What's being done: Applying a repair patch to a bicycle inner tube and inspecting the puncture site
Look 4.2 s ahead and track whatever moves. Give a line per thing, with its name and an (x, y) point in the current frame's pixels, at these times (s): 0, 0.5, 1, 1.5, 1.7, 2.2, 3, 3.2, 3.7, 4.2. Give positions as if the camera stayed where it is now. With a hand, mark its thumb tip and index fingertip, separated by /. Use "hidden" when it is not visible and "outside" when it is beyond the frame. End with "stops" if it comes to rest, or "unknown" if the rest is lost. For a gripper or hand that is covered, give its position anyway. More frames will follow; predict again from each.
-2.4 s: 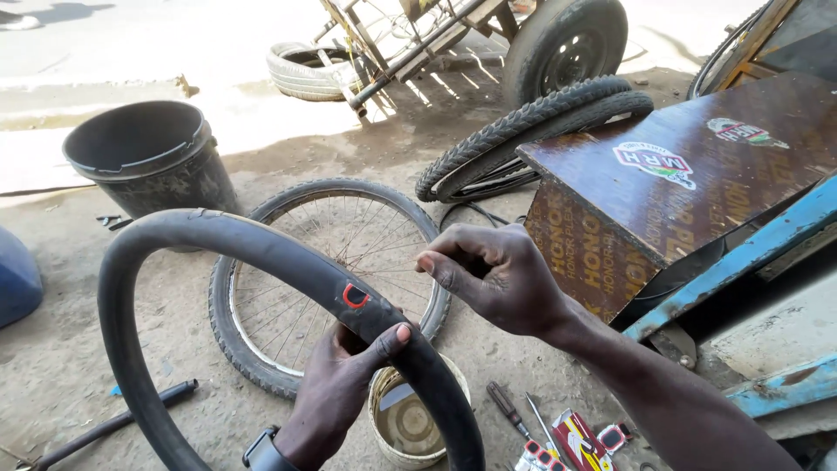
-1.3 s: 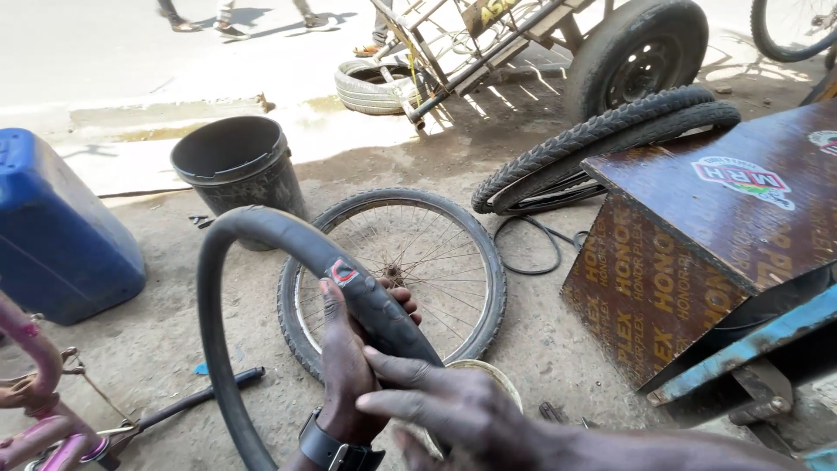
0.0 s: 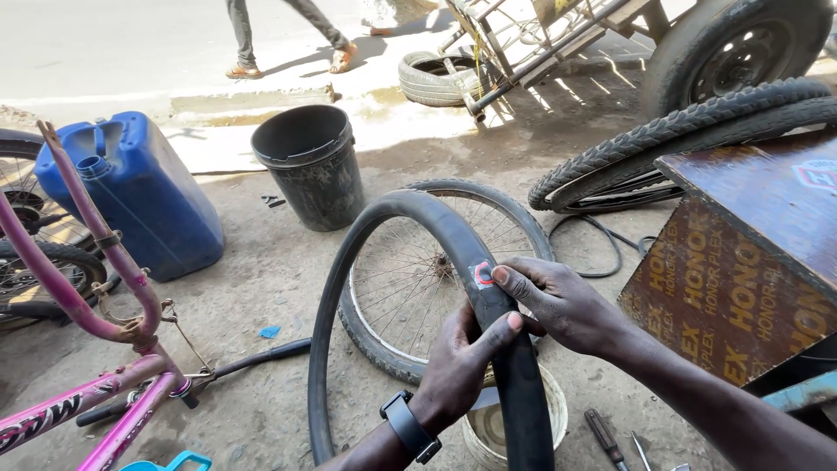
black bicycle inner tube: (447, 229) (428, 233) (379, 253) (325, 264) (327, 265) (337, 263) (339, 258) (342, 260) (353, 260) (351, 263)
left hand: (513, 321)/(518, 301) (454, 304)/(488, 332) (357, 261)/(396, 267) (358, 271)/(372, 266) (376, 280)/(376, 267) (390, 277)/(412, 289) (383, 275)/(409, 293) (386, 275)/(413, 291) (396, 280)/(413, 289) (391, 286)/(403, 283)
right hand: (499, 275)/(483, 288) (489, 307)/(475, 286) (469, 347)/(456, 313) (461, 348)/(442, 300) (459, 346)/(440, 290) (457, 358)/(450, 307) (454, 358)/(445, 339) (456, 357)/(452, 342) (469, 358)/(451, 334) (472, 308)/(444, 324)

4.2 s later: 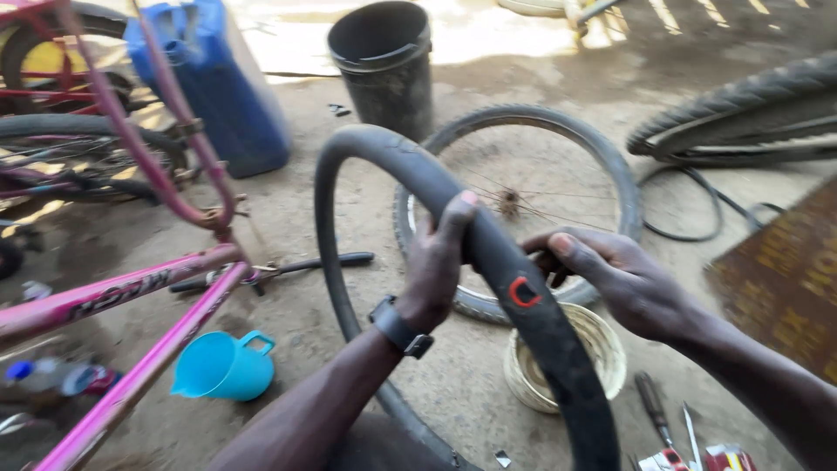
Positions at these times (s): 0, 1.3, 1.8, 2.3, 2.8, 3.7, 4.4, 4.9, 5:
black bicycle inner tube: (425, 177) (449, 175) (440, 173) (438, 180) (442, 183) (474, 177) (469, 180) (473, 186) (472, 185)
left hand: (469, 207)/(478, 208) (512, 215)/(539, 229) (518, 217)/(540, 228) (517, 218)/(534, 219) (533, 227)/(534, 222) (539, 238)/(562, 245) (539, 238)/(569, 254) (558, 262)/(587, 261) (550, 262)/(578, 254)
right hand: (562, 245)/(521, 258) (549, 283)/(519, 261) (565, 271)/(520, 242) (564, 265)/(533, 234) (552, 265)/(552, 267) (547, 301)/(568, 330) (557, 314)/(591, 340) (577, 332)/(583, 348) (569, 330)/(567, 347)

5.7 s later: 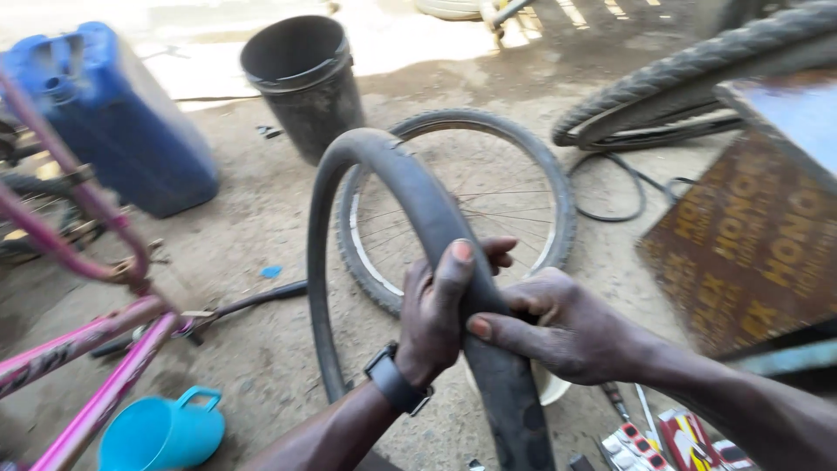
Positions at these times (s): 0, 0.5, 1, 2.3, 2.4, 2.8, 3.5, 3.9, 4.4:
black bicycle inner tube: (418, 194) (421, 187) (419, 193) (563, 359) (562, 355) (569, 410) (519, 226) (418, 226) (418, 226)
left hand: (463, 254)/(509, 244) (518, 239)/(558, 250) (508, 243)/(536, 253) (472, 385)/(456, 371) (439, 412)/(427, 391) outside (449, 456)/(447, 453) (609, 439)/(604, 431) outside
right hand: (485, 333)/(509, 355) (538, 314)/(575, 332) (532, 319)/(537, 325) (517, 317)/(519, 282) (516, 320)/(524, 291) (594, 354)/(590, 314) (647, 368)/(653, 345) outside/(660, 447) outside

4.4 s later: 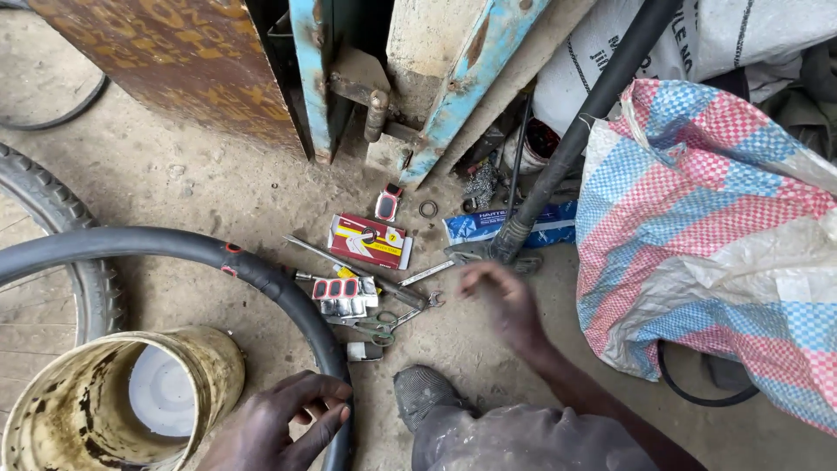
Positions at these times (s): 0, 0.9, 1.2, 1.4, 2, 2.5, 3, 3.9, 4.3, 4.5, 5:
left hand: (340, 416)/(342, 405) outside outside outside outside unknown
right hand: (473, 282)/(466, 285) outside unknown

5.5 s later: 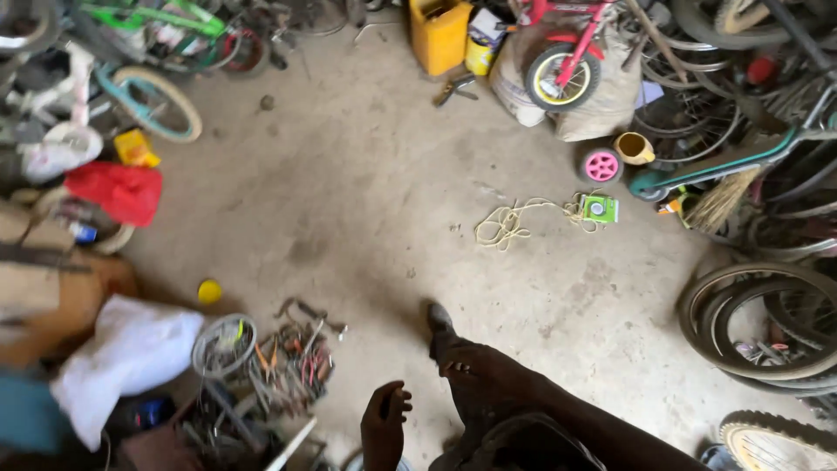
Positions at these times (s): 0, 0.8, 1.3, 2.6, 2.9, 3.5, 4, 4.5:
left hand: (398, 401)/(402, 393) (423, 337)/(428, 332) (378, 268)/(398, 272) outside outside (705, 318)/(679, 325) (721, 216)/(699, 229) (615, 299)/(614, 303)
right hand: (449, 371)/(442, 373) (476, 335)/(467, 331) (394, 284)/(377, 258) unknown

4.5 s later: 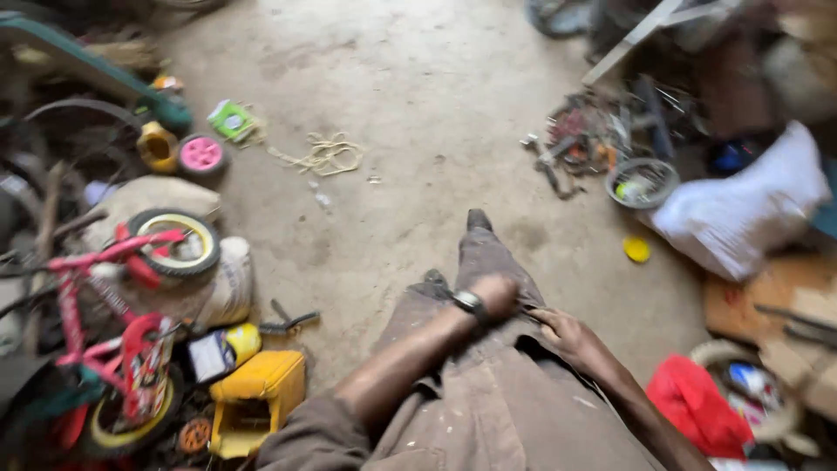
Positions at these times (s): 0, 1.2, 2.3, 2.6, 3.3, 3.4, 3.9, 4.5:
small clear plastic strip: (320, 196) (320, 196) (313, 160) (361, 137) outside outside outside outside
left hand: (518, 304)/(511, 296) (335, 217)/(336, 213) (306, 178)/(305, 177) (356, 126)/(359, 125) outside outside outside outside
right hand: (545, 329)/(530, 310) (363, 221)/(359, 224) (312, 152)/(309, 148) (358, 113)/(349, 101) outside outside outside outside

